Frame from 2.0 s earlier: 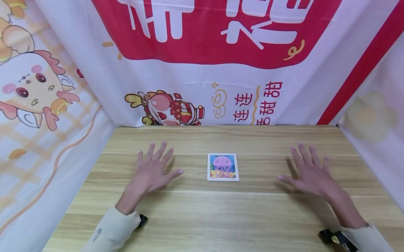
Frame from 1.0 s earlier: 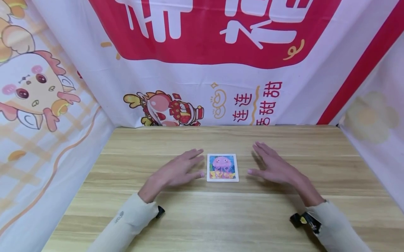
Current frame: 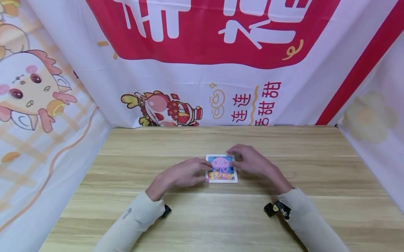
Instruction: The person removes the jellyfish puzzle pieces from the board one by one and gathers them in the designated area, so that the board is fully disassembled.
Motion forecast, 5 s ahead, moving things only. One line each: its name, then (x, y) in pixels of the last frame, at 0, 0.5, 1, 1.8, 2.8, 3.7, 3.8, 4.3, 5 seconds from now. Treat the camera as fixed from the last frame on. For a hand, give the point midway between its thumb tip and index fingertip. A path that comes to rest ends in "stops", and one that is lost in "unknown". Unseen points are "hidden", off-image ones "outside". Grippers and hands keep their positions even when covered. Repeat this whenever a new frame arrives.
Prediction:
light blue and pink corner puzzle piece: (212, 160) (212, 160) (212, 160) (212, 159) (213, 158) (226, 156) (229, 156) (241, 155) (255, 154)
right hand: (224, 158) (215, 158) (209, 160) (210, 159) (210, 154) (224, 153) (226, 153) (237, 151) (251, 151)

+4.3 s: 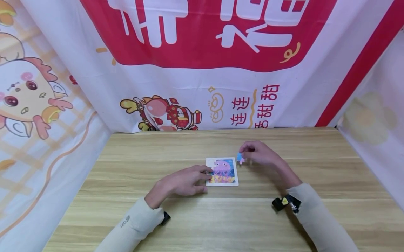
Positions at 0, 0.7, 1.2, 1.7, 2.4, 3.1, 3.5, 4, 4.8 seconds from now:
light blue and pink corner puzzle piece: (241, 158) (255, 157) (263, 158) (262, 159) (261, 160) hidden hidden (262, 159) (262, 159)
right hand: (237, 154) (251, 154) (259, 155) (258, 155) (256, 154) (235, 155) (226, 157) (218, 162) (217, 163)

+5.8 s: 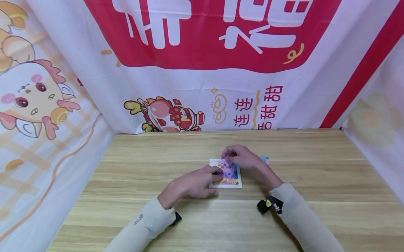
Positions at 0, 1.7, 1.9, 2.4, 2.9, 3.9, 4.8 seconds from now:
pink jellyfish face puzzle piece: (225, 162) (260, 160) (264, 161) (273, 162) (280, 160) stops
right hand: (221, 158) (255, 156) (259, 157) (269, 157) (275, 156) (275, 157) (272, 155)

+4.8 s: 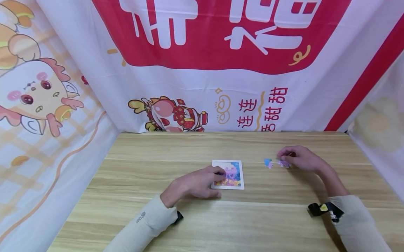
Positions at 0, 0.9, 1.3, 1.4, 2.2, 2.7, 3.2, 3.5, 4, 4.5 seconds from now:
right hand: (275, 157) (255, 158) (246, 160) (243, 161) (233, 163) (231, 165) (230, 165) (231, 164) (232, 161) (237, 159)

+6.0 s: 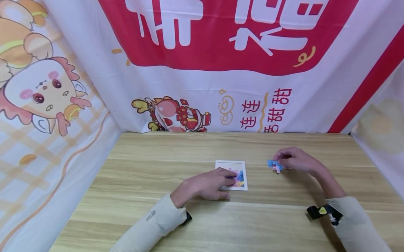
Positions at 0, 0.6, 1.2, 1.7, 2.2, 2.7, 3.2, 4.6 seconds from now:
blue corner puzzle piece with pink tab: (277, 167) (292, 166) (302, 166) (304, 165) (303, 165) (303, 166) hidden (303, 166)
right hand: (272, 161) (285, 160) (295, 160) (297, 160) (297, 161) (294, 159) (279, 159) (227, 168)

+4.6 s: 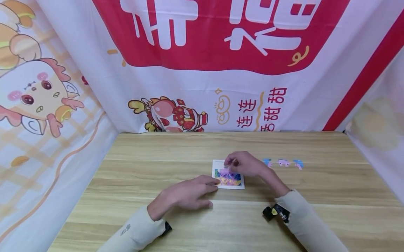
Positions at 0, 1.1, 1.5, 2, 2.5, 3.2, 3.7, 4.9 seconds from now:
green and purple puzzle piece: (219, 173) (219, 173) (219, 173) (220, 173) (229, 173) (245, 173) (252, 172) (269, 173)
right hand: (224, 167) (216, 173) (215, 170) (216, 169) (225, 168) (239, 169) (247, 169) (264, 169)

